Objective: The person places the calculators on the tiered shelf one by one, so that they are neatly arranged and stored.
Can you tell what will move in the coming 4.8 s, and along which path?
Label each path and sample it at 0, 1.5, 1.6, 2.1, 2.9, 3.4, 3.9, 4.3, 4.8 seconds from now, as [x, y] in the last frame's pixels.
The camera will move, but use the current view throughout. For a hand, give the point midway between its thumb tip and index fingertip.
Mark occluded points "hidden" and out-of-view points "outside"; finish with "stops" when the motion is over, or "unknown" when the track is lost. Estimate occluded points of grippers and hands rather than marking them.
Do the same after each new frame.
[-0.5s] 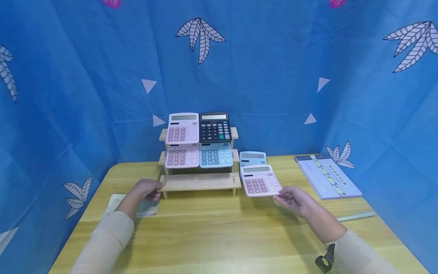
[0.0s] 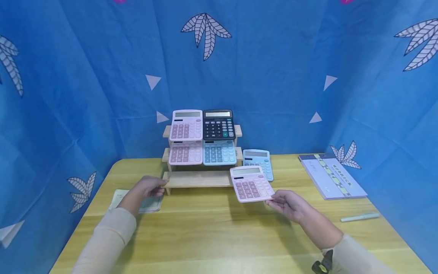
pink calculator: [251, 184] [188, 178] stops
right hand: [271, 195] [202, 186] [201, 187] [199, 192] [201, 195] [226, 198] [256, 179] [274, 178] [270, 181]

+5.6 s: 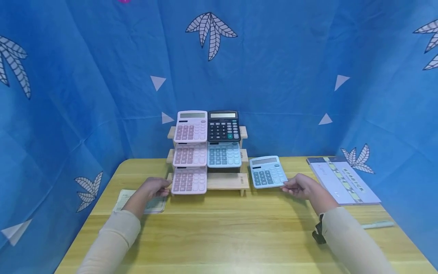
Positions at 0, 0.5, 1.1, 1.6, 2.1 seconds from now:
light blue calculator: [268, 172] [267, 180] [250, 189] [226, 187] [224, 182]
right hand: [282, 184] [285, 193] [270, 202] [244, 199] [238, 195]

